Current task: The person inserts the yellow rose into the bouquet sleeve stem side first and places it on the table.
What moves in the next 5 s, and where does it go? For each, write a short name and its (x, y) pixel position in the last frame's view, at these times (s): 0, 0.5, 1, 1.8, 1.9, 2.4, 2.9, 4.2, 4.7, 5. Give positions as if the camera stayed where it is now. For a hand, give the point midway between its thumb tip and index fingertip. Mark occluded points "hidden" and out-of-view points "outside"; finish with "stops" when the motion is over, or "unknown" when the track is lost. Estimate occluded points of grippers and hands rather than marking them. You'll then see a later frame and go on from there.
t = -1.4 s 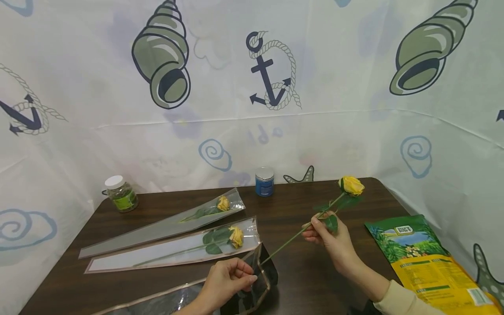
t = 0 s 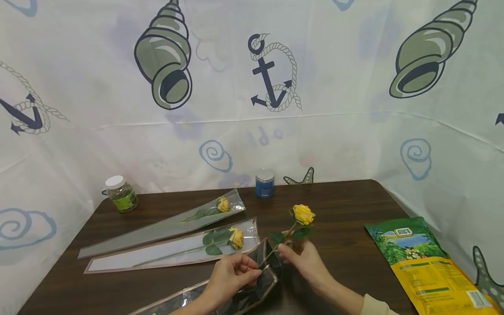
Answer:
yellow rose with leafy stem: (287, 236) (287, 247) (280, 247) (280, 244) (279, 246) (272, 253) (268, 259) (257, 275) (252, 282) (244, 280)
black bouquet sleeve with clear front: (194, 297) (195, 298) (195, 296) (195, 293) (195, 292) (191, 291) (190, 290) (184, 292) (179, 294) (173, 297)
left hand: (252, 270) (252, 269) (255, 265) (255, 266) (255, 264) (254, 260) (255, 258) (255, 260) (251, 267) (236, 277)
right hand: (273, 240) (280, 238) (271, 245) (288, 226) (287, 229) (280, 241) (280, 243) (267, 262) (265, 281) (269, 285)

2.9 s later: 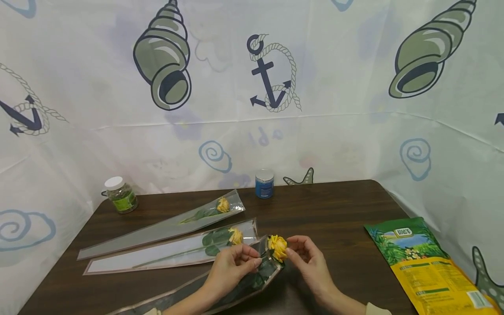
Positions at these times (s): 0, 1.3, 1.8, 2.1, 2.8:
yellow rose with leafy stem: (268, 260) (257, 276) (251, 283) (243, 281) (241, 285)
black bouquet sleeve with clear front: (189, 291) (183, 294) (179, 296) (172, 299) (171, 300)
left hand: (254, 259) (254, 261) (250, 268) (235, 278) (230, 288)
right hand: (280, 244) (266, 263) (264, 282) (269, 286) (276, 294)

